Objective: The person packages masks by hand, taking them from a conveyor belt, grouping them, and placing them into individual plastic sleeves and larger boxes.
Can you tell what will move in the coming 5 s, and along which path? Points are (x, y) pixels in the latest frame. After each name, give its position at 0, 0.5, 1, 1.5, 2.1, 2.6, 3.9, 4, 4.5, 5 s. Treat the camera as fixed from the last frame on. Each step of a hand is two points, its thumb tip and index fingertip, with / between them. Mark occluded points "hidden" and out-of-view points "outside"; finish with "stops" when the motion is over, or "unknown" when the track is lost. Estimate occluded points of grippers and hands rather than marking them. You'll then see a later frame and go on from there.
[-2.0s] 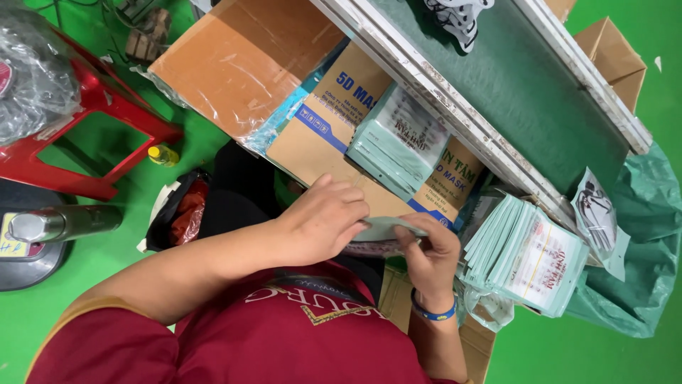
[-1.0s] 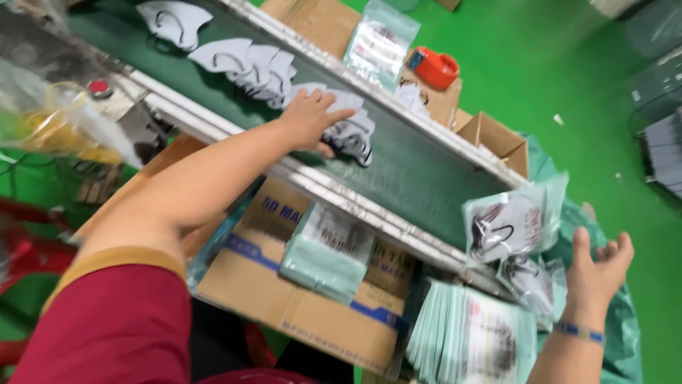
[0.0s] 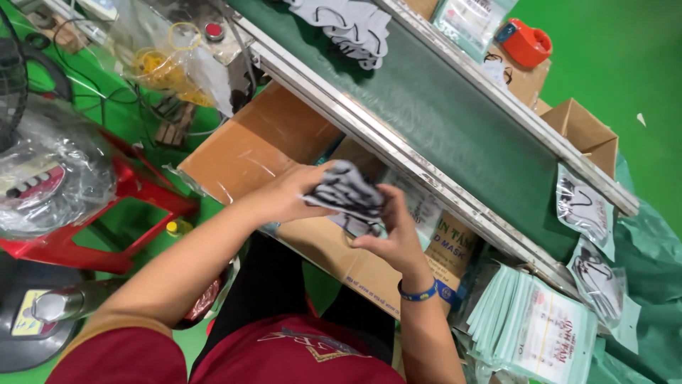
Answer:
mint-green plastic mask pouch: (418, 211) (418, 211) (418, 211) (384, 208) (422, 242) (377, 325) (376, 290) (377, 288) (389, 292) (615, 245)
bunch of grey masks with black loops: (346, 195) (320, 239) (278, 269) (352, 284) (373, 225) hidden hidden hidden hidden hidden
bunch of grey masks with black loops: (346, 23) (346, 23) (346, 23) (346, 23) (346, 23) hidden hidden hidden hidden (425, 83)
left hand: (334, 221)/(348, 179) (308, 241)/(323, 205) (277, 258)/(303, 229) (346, 283)/(357, 256) (370, 231)/(372, 218) (357, 304)/(360, 293) (358, 284)/(362, 276) (360, 286)/(364, 273) (352, 274)/(344, 263) (406, 144)/(424, 108)
right hand: (348, 235)/(375, 183) (329, 249)/(343, 203) (390, 234)/(386, 218) (387, 227)/(385, 217) (375, 239)/(386, 212) (372, 289)/(378, 269) (380, 285)/(379, 275) (387, 287)/(384, 275) (431, 274)/(425, 270) (661, 233)/outside

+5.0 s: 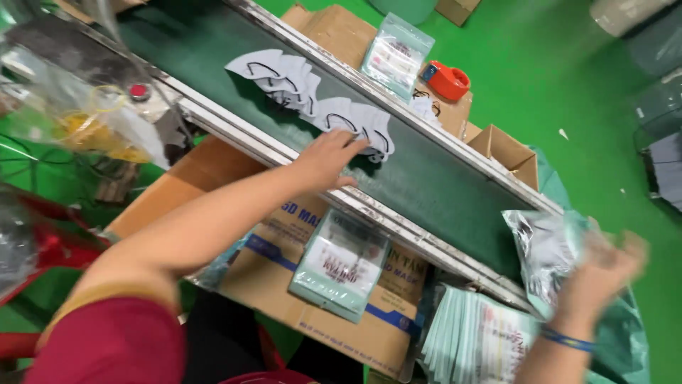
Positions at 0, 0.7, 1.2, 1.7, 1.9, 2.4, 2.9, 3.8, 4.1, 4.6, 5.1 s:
mint-green plastic mask pouch: (554, 258) (538, 291) stops
mint-green plastic mask pouch: (341, 262) (341, 262) (341, 262) (341, 262) (341, 262) (324, 265) (340, 310) (292, 369) (293, 366) (306, 370) (305, 366)
bunch of grey masks with black loops: (354, 126) (370, 191) (267, 259) (281, 305) (249, 282) (306, 335) (311, 296) hidden hidden hidden hidden
left hand: (351, 179)/(364, 144) (360, 203)/(360, 150) (263, 268)/(269, 226) (264, 308)/(276, 277) (258, 302)/(269, 276) (295, 324)/(310, 300) (310, 299)/(317, 287) (300, 346)/(297, 334) (299, 346)/(298, 335) (300, 356)/(296, 331) (295, 351)/(292, 335)
right hand: (591, 242)/(612, 236) (360, 217)/(368, 207) (276, 283)/(286, 246) (305, 303)/(312, 273) (343, 294)/(339, 284) (343, 273)/(331, 263) (307, 314)/(316, 279) (318, 339)/(318, 335) (324, 341)/(323, 332) (349, 338)/(347, 331) (344, 344)/(344, 335)

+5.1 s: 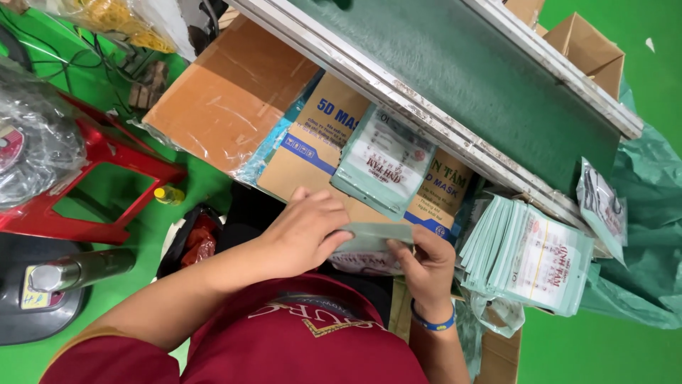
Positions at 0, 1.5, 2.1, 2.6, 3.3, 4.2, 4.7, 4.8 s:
mint-green plastic mask pouch: (370, 247) (371, 248) (470, 178) (611, 166) stops
bunch of grey masks with black loops: outside outside outside (399, 16) (320, 143) (307, 188) (350, 235) (345, 220)
left hand: (350, 242)/(348, 227) (359, 235)/(361, 224) (402, 141)/(383, 117) (416, 39)/(418, 25) (306, 172)/(320, 119) (302, 188)/(300, 158) (336, 232)/(353, 207) (333, 217)/(343, 205)
right hand: (393, 243)/(393, 235) (387, 238)/(389, 235) (536, 162)/(532, 170) (507, 142)/(518, 123) (315, 168)/(338, 123) (381, 204)/(380, 192) (380, 179)/(371, 172) (388, 184)/(377, 176)

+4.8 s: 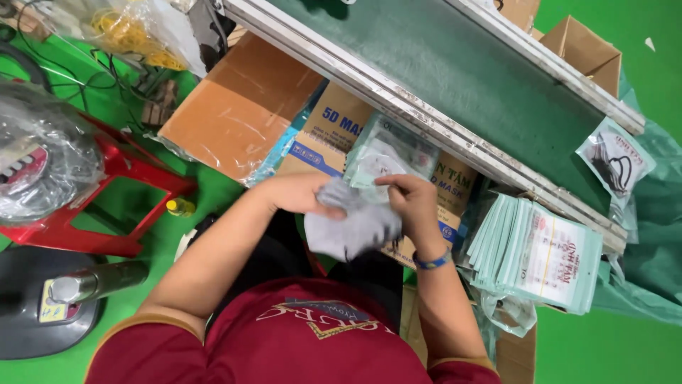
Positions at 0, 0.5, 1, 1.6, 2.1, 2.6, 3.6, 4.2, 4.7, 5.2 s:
mint-green plastic mask pouch: (386, 162) (389, 191) (366, 254) (372, 251) (375, 236) (397, 224) (566, 136) (566, 136) (566, 136) hidden
bunch of grey masks with black loops: (352, 224) (368, 190) hidden hidden hidden hidden hidden hidden hidden hidden
bunch of grey masks with black loops: outside outside outside outside outside outside (384, 91) (328, 188) (373, 236) (295, 196)
left hand: (340, 221)/(349, 210) (352, 214)/(362, 206) (358, 241)/(358, 212) (353, 236)/(347, 227) (360, 228)/(356, 204) (379, 190)/(365, 178) (368, 115)/(364, 52) (315, 201)/(321, 168) (331, 274)/(363, 199) (295, 203)/(294, 183)
right hand: (392, 187)/(381, 179) (348, 230)/(353, 195) (373, 233)/(375, 229) (401, 231)/(400, 227) (411, 218)/(408, 213) (451, 185)/(449, 194) (374, 124)/(384, 106) (328, 208)/(338, 179) (330, 252)/(337, 221) (378, 217)/(377, 204)

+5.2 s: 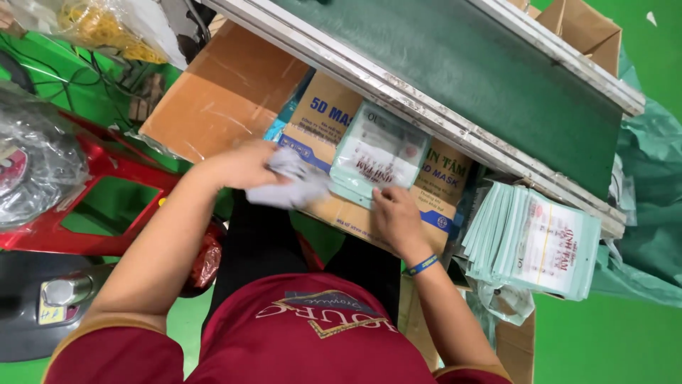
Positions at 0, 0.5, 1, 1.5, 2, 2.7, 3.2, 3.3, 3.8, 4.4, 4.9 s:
mint-green plastic mask pouch: (380, 155) (364, 155) (376, 202) (331, 248) (327, 238) (344, 230) (348, 228) (348, 230) (454, 179) (556, 128) (556, 128)
bunch of grey masks with black loops: (290, 181) (343, 229) (359, 177) hidden hidden hidden hidden hidden hidden hidden hidden
bunch of grey masks with black loops: outside outside outside outside outside outside outside outside outside outside (337, 116)
left hand: (291, 189)/(289, 168) (329, 228)/(342, 218) (344, 185)/(350, 172) (352, 261)/(362, 248) (344, 231)/(342, 214) (336, 226)/(328, 221) (347, 229)/(350, 210) (348, 223)/(352, 212) (377, 136)/(365, 123) outside (324, 160)/(347, 82)
right hand: (376, 202)/(375, 189) (374, 173)/(364, 162) (351, 194)/(361, 162) (338, 256)/(336, 213) (363, 230)/(363, 225) (401, 222)/(398, 215) (393, 224)/(392, 218) (390, 224)/(388, 219) (522, 144)/(522, 165) (405, 91)/(431, 52) (344, 145)/(358, 119)

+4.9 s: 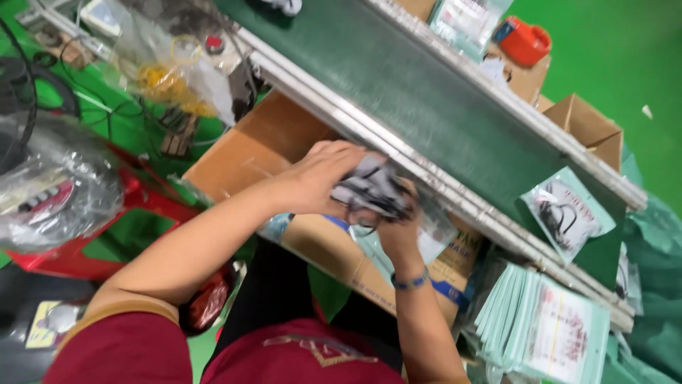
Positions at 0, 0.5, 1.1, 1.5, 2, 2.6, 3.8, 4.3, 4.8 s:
mint-green plastic mask pouch: (426, 235) (426, 235) (426, 235) (426, 235) (397, 220) (405, 281) (356, 303) (365, 305) (362, 288)
bunch of grey masks with black loops: (373, 189) (340, 237) (343, 233) (331, 270) (361, 300) (359, 249) hidden hidden hidden
left hand: (348, 217)/(375, 152) (322, 240)/(332, 204) (333, 237)/(339, 208) (321, 270)/(334, 245) (342, 291)/(355, 272) (356, 250)/(363, 238) (358, 288)/(353, 275) (347, 285)/(335, 275) (373, 257)/(365, 245)
right hand: (366, 204)/(381, 183) (343, 248)/(358, 216) (345, 244)/(355, 223) (371, 268)/(372, 248) (389, 250)/(390, 238) (376, 254)/(383, 228) (395, 287)/(395, 285) (416, 279)/(416, 270) (419, 263)/(413, 255)

